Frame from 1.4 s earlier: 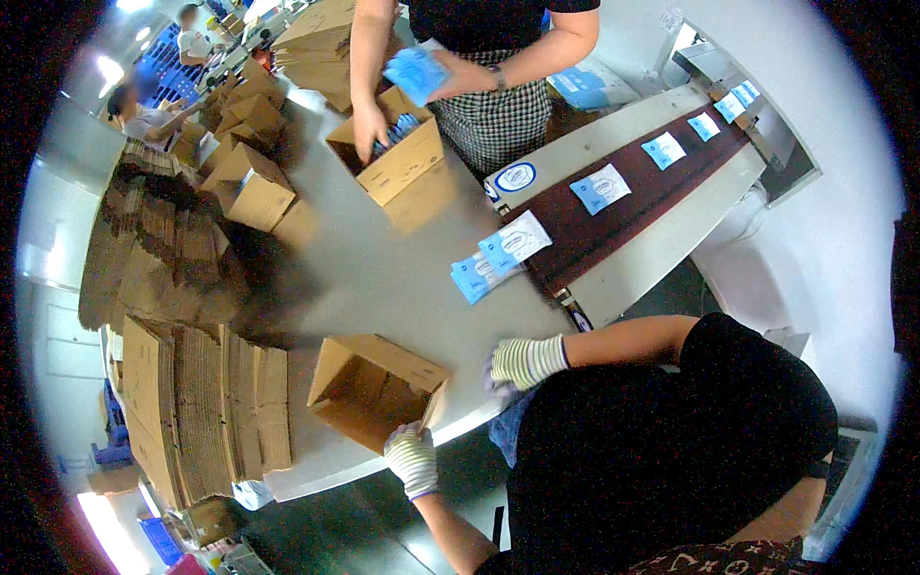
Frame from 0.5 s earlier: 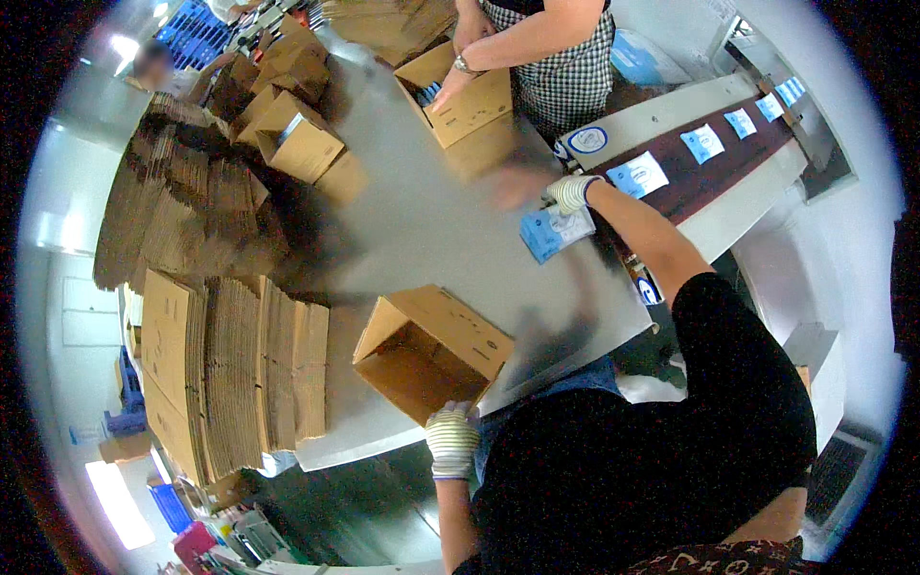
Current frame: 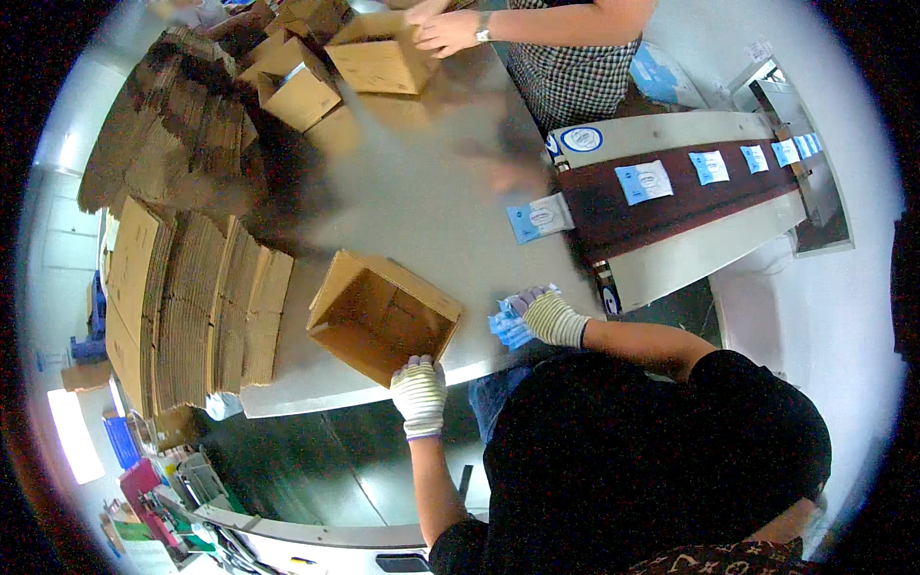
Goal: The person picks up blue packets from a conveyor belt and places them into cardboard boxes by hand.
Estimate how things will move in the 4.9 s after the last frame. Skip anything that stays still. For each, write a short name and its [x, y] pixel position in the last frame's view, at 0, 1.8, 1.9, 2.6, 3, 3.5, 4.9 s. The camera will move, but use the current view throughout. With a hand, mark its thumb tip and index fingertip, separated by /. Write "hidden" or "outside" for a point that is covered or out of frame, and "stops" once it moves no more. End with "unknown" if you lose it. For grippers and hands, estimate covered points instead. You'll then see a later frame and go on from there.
brown cardboard box: [384, 318] [389, 331] [388, 333] [380, 330] [396, 313] [386, 286] [398, 333]
bunch of blue packets: [517, 319] [423, 344] stops
bunch of blue packets: [539, 218] [539, 218] [539, 218] [536, 215] [532, 280] [388, 322] [402, 333]
left hand: [441, 365]/[427, 363] [442, 379]/[437, 376] [440, 380]/[435, 377] [434, 382]/[430, 382] [443, 373]/[440, 371] [445, 372]/[443, 367] [459, 382]/[450, 380]
right hand: [529, 325]/[524, 300] [518, 301]/[499, 278] [523, 295]/[506, 273] [550, 209]/[536, 201] [543, 281]/[539, 257] [406, 331]/[384, 314] [568, 201]/[559, 189]

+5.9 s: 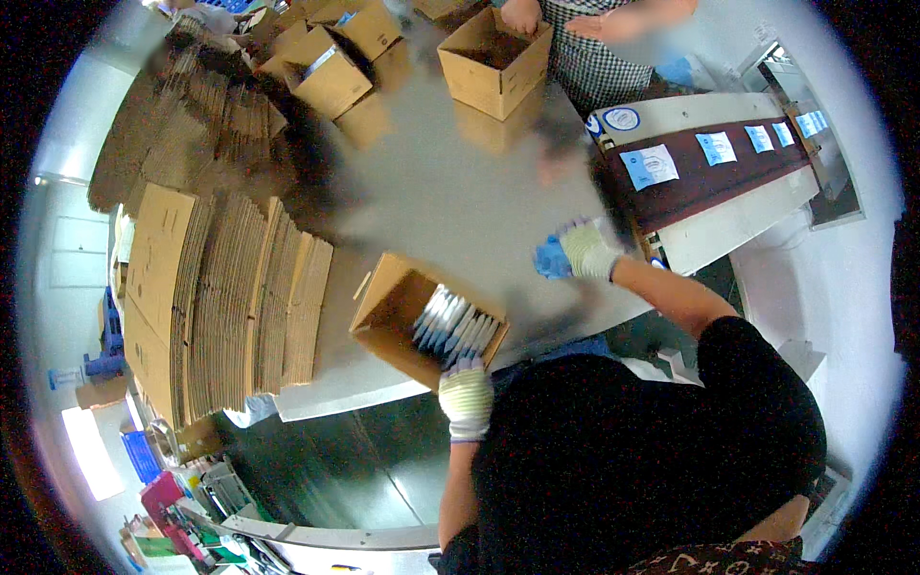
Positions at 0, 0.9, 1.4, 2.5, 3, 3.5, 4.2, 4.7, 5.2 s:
brown cardboard box: [428, 322] [433, 309] [439, 325] [446, 276] [351, 108] stops
brown cardboard box: hidden hidden hidden [163, 296] [163, 296] [166, 295] [428, 335] [455, 328] [468, 323]
bunch of blue packets: [561, 253] [502, 276] [443, 278] [450, 256] hidden hidden hidden hidden hidden
left hand: [485, 369]/[478, 362] [433, 279]/[418, 274] [453, 290]/[437, 285] [428, 377]/[391, 361] [265, 395]/[220, 391] [207, 392]/[188, 380] [345, 435]/[335, 426] [381, 395]/[376, 391] [441, 377]/[397, 367]
right hand: [567, 265]/[563, 239] [509, 304]/[498, 252] [460, 322]/[427, 297] [476, 338]/[475, 329] [469, 320]/[452, 303] [557, 309]/[552, 289] [513, 185]/[497, 161] [499, 267]/[509, 215] [490, 302]/[494, 257]

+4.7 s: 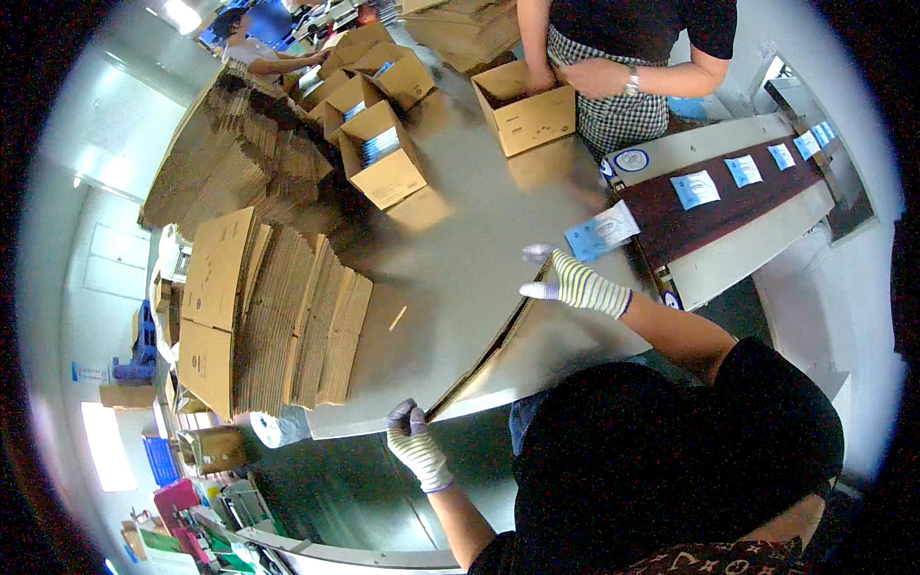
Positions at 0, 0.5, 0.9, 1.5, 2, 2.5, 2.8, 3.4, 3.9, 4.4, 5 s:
brown cardboard box: [486, 349] [496, 346] [520, 333] [512, 338] [480, 326] [524, 296] [495, 324] [506, 315] [605, 393] [595, 387] [506, 316]
left hand: [418, 410]/[413, 406] [472, 393]/[433, 385] [524, 385]/[464, 370] [546, 374]/[532, 377] [468, 333]/[463, 334] [477, 373]/[466, 364] [457, 379]/[462, 358] [517, 370]/[513, 355] [580, 514]/[574, 504] [534, 494]/[528, 492] [496, 372]/[497, 368]
right hand: [523, 298]/[530, 253] [515, 330]/[518, 290] [534, 307]/[540, 279] [536, 314]/[547, 275] [560, 279]/[560, 259] [527, 325]/[525, 309] [524, 345]/[523, 339] [530, 367]/[532, 360] [601, 443]/[600, 425] [592, 440]/[595, 422] [588, 359]/[576, 344]

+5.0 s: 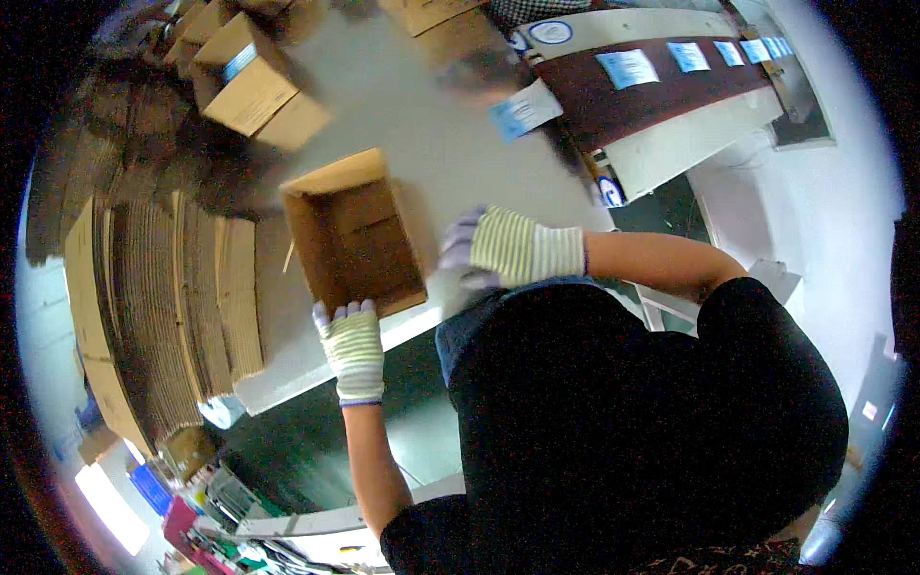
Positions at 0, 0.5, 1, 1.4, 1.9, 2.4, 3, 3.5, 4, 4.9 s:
brown cardboard box: [354, 237] [337, 239] [338, 238] [353, 231] [333, 260] [327, 265] [335, 258] [349, 246] [343, 254] [332, 259]
bunch of blue packets: [525, 111] [525, 111] [525, 111] [525, 111] [525, 111] [480, 95] [477, 203] [288, 243] [351, 243] [371, 264]
left hand: [365, 316]/[367, 311] [359, 315]/[360, 310] [365, 314]/[360, 309] [376, 308]/[374, 304] [376, 327]/[369, 323] [376, 325]/[369, 328] [387, 318]/[383, 314] [436, 315]/[422, 314] [419, 323]/[416, 323] [398, 306]/[385, 305]
right hand: [471, 296]/[451, 274] [599, 267]/[598, 268] [469, 330]/[468, 320] [439, 311]/[439, 313] [487, 244]/[486, 238] [516, 123]/[505, 107] [502, 249]/[495, 215] [364, 278]/[341, 259] [380, 303]/[366, 289] [498, 171]/[496, 162]

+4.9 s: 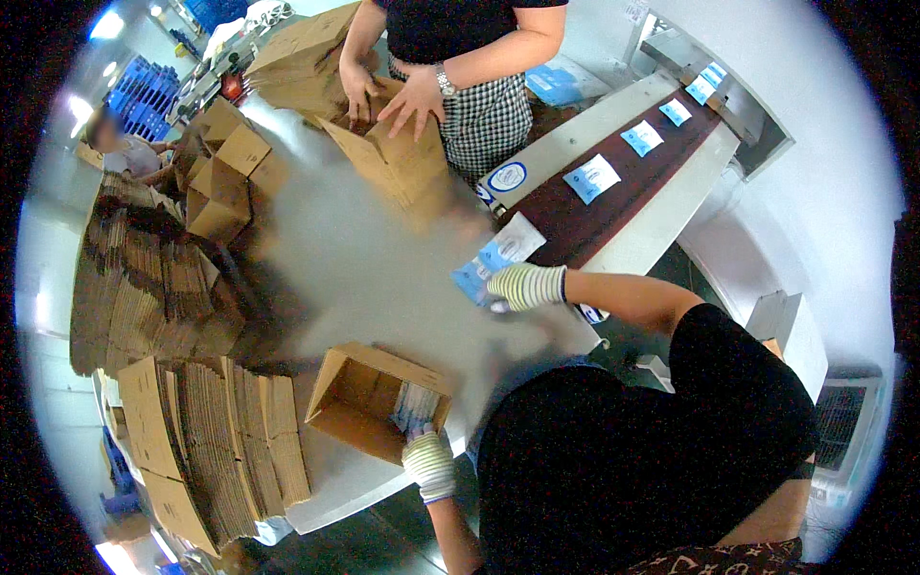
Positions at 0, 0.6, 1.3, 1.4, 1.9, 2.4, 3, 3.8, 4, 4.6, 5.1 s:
brown cardboard box: [378, 402] [377, 396] [373, 401] [380, 399] [397, 401] [380, 400] [383, 398] [381, 399] [384, 396] [384, 402] [390, 413]
bunch of blue packets: [484, 273] [495, 275] [492, 348] [462, 378] [396, 403] [387, 394] [387, 394] [387, 394] [387, 394] [387, 394] hidden
bunch of blue packets: hidden hidden hidden [498, 283] [498, 283] [498, 283] [498, 283] [496, 274] [503, 278] [480, 366] [366, 418]
left hand: [440, 430]/[429, 431] [436, 428]/[428, 431] [432, 431]/[427, 428] [437, 433]/[433, 432] [459, 432]/[455, 428] [442, 428]/[436, 428] [442, 431]/[435, 429] [443, 430]/[439, 432] [443, 429]/[438, 431] [447, 426]/[438, 428] [453, 445]/[449, 441]
right hand: [497, 310]/[493, 297] [501, 256]/[492, 242] [504, 361]/[494, 330] [471, 391]/[453, 351] [404, 404]/[390, 391] [466, 430]/[438, 405] [524, 291]/[523, 273] [506, 253]/[494, 245] [508, 268]/[500, 254] [496, 370]/[482, 357] [375, 402]/[359, 392]

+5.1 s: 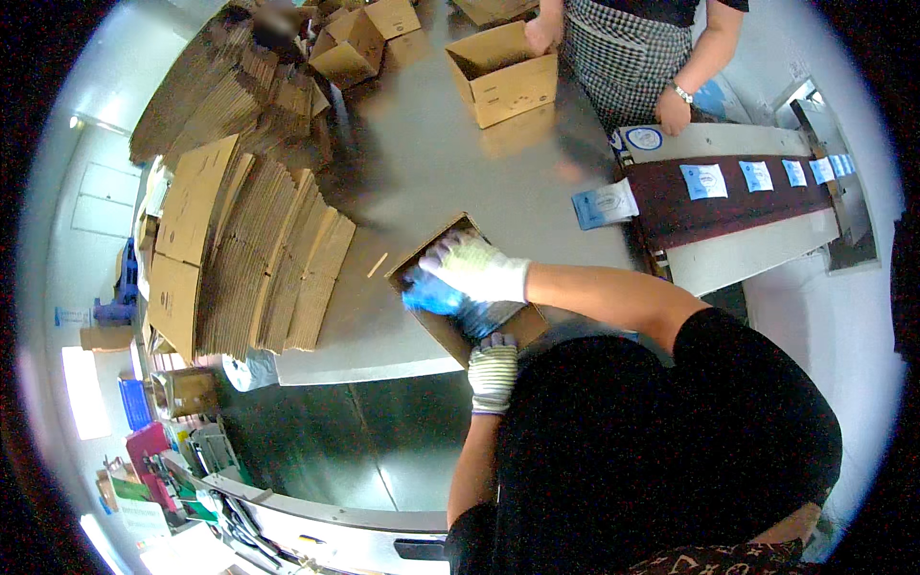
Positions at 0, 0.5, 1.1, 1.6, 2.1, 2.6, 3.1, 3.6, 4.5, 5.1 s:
brown cardboard box: [463, 290] [459, 299] [350, 50] stops
brown cardboard box: hidden [159, 240] [159, 240] [159, 240] [156, 243] [556, 178] [539, 280] [500, 286] [508, 290] [490, 236]
left hand: [509, 350]/[505, 346] [501, 362]/[501, 350] [361, 130]/[343, 100] [203, 377]/[175, 355] [192, 358]/[179, 348] [361, 403]/[328, 374] [404, 353]/[414, 343] [437, 342]/[420, 332] [518, 306]/[516, 295] [434, 305]/[438, 287]
right hand: [449, 276]/[434, 262] [493, 310]/[470, 280] [580, 284]/[571, 267] [562, 311]/[544, 295] [581, 311]/[556, 292] [593, 145]/[578, 127] [569, 193]/[565, 188] [538, 261]/[518, 241] [519, 260]/[514, 240] [525, 235]/[520, 187]

